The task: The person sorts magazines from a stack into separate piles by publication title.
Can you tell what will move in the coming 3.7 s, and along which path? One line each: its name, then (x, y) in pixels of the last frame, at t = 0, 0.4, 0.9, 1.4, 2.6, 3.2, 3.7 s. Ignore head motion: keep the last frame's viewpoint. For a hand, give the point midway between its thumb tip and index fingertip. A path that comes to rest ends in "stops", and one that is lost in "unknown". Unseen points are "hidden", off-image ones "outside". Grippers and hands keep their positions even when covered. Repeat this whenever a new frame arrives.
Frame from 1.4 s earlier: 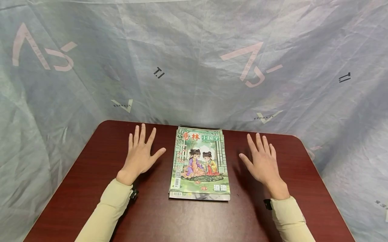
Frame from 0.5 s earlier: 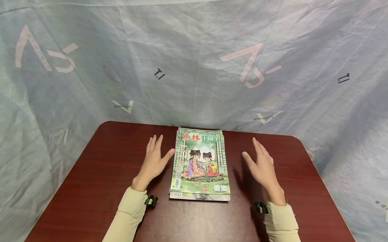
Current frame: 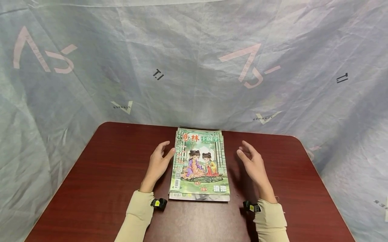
left hand: (172, 145) (176, 149) (176, 153) (176, 154) (180, 156) stops
right hand: (241, 145) (231, 148) (225, 157) (224, 160) (225, 159) (227, 158) (229, 159)

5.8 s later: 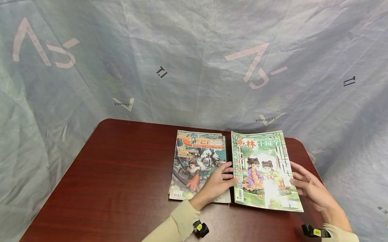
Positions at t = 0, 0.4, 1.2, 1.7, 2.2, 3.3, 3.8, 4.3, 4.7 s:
left hand: (236, 171) (243, 173) (251, 175) (251, 176) (251, 176) (226, 165) (188, 149) (173, 142) (173, 145)
right hand: (288, 171) (292, 170) (290, 171) (293, 174) (293, 174) (285, 168) (268, 157) (255, 147) (245, 150)

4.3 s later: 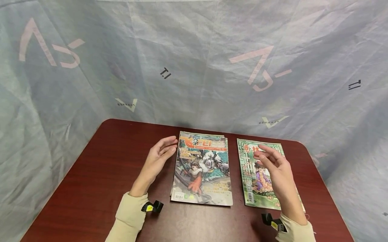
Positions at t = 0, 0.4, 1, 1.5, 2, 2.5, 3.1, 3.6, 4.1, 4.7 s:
magazine with orange title and anime cover: (202, 168) (202, 168) (202, 168) (202, 168) (203, 167) (206, 167) (207, 167) (206, 166) (192, 160) (167, 155)
left hand: (176, 143) (176, 146) (177, 155) (178, 158) (179, 158) (181, 160) (183, 164) (183, 162) (168, 156) (146, 148)
right hand: (259, 150) (248, 152) (234, 164) (230, 170) (228, 170) (231, 168) (233, 167) (232, 166) (219, 159) (192, 155)

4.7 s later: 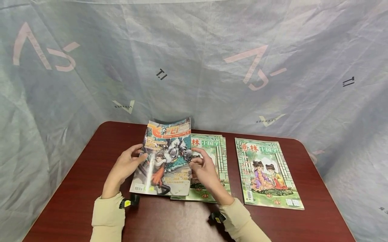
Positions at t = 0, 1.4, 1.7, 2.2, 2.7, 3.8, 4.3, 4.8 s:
magazine with orange title and anime cover: (166, 157) (144, 162) (145, 162) (143, 163) stops
left hand: (144, 150) (122, 151) (122, 153) (123, 153) (124, 152) (156, 146) (169, 150) (174, 156)
right hand: (191, 156) (165, 163) (165, 164) (162, 167) (161, 168) (202, 158) (221, 160) (228, 160)

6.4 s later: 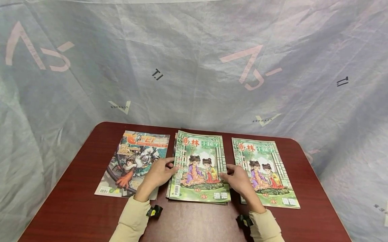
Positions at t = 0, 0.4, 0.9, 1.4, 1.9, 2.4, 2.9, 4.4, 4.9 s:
green magazine with two girls on the cover: (200, 166) (202, 165) (202, 164) (203, 163) (210, 160) (227, 161) (249, 165) (269, 174) (269, 172)
left hand: (176, 164) (178, 164) (177, 165) (178, 165) (183, 163) (199, 164) (222, 169) (245, 182) (247, 183)
right hand: (224, 170) (225, 167) (227, 166) (229, 165) (236, 162) (254, 164) (276, 170) (292, 177) (293, 173)

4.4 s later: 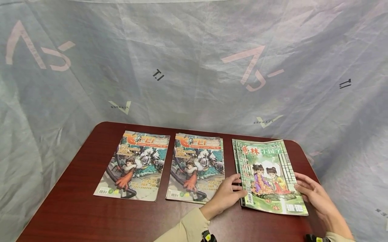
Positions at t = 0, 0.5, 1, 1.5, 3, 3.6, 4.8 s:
left hand: (246, 184) (247, 185) (248, 187) (239, 181) (169, 150) (169, 157) (174, 165)
right hand: (293, 179) (294, 175) (292, 179) (292, 176) (246, 151) (238, 156) (227, 169)

